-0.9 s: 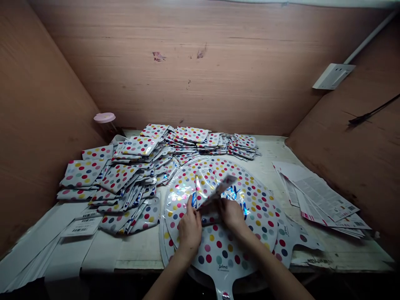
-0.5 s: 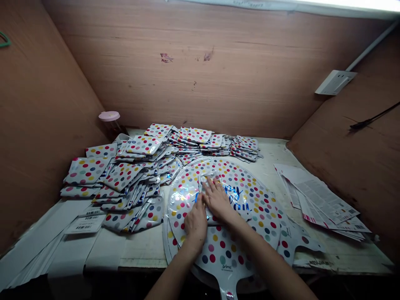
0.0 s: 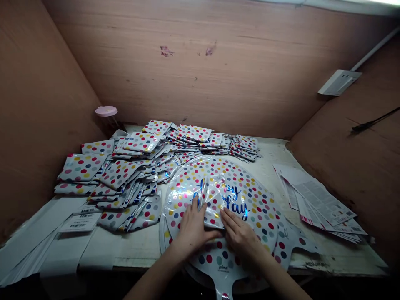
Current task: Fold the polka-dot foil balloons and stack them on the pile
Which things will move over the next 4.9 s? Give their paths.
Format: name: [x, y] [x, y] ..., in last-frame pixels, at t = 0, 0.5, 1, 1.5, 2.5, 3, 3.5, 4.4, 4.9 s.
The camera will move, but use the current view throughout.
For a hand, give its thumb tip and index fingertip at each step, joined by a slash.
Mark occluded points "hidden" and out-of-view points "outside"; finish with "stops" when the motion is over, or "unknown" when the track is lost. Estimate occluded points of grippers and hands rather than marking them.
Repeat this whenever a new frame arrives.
folded polka-dot foil balloon: [214, 205] [218, 211] [219, 207] [221, 230] [212, 228] [76, 152] [93, 154] stops
polka-dot happy birthday foil balloon: [222, 223] [222, 223] [222, 223] [222, 223] [222, 223] [222, 223] [212, 207] [220, 178] [219, 175]
left hand: [214, 226]/[208, 203] [203, 223]/[206, 225] [207, 203]/[204, 205] [208, 229]/[212, 234] [211, 213]/[206, 205] [83, 150]/[76, 143] [150, 175]/[149, 162] [209, 212]/[213, 191] [178, 185]/[188, 179]
right hand: [230, 230]/[218, 219] [235, 229]/[227, 226] [227, 201]/[234, 190] [232, 243]/[225, 233] [214, 218]/[212, 200] unknown

